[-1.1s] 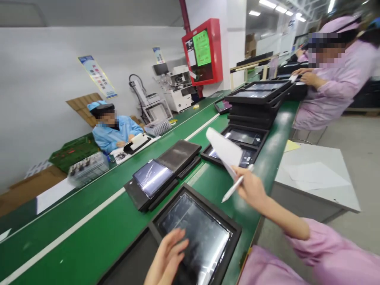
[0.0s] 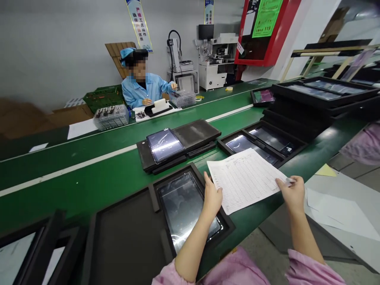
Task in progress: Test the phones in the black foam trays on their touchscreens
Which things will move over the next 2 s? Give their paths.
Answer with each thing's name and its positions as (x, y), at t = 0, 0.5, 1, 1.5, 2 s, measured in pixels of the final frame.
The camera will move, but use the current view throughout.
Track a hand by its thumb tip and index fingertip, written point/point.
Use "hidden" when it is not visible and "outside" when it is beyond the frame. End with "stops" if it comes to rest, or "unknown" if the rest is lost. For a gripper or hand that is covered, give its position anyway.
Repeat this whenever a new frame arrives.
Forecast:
white pen: (289, 180) (256, 183) (248, 176) (249, 168) (243, 165)
left hand: (220, 188)/(213, 171) (246, 219)/(236, 200) (243, 215)/(235, 198) (244, 216)/(237, 199) (243, 215)/(238, 201)
right hand: (274, 175)/(289, 178) (241, 181)/(240, 187) (238, 176)/(240, 187) (243, 172)/(244, 168) (239, 161)/(231, 170)

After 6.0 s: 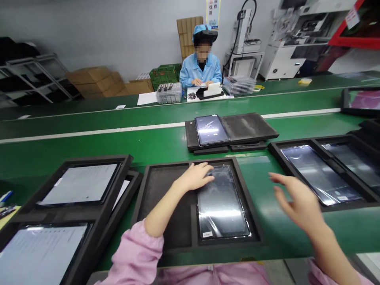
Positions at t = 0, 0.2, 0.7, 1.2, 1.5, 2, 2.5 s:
left hand: (213, 176)/(214, 170) (187, 175)/(191, 172) (177, 169)/(182, 173) (178, 170)/(181, 176) (178, 177)/(186, 173) (194, 183)/(198, 182) (203, 192)/(207, 180)
right hand: (264, 186)/(255, 178) (228, 177)/(221, 176) (222, 200)/(215, 198) (230, 173)/(225, 172) (232, 173)/(228, 176) (241, 175)/(236, 175) (224, 195)/(217, 194)

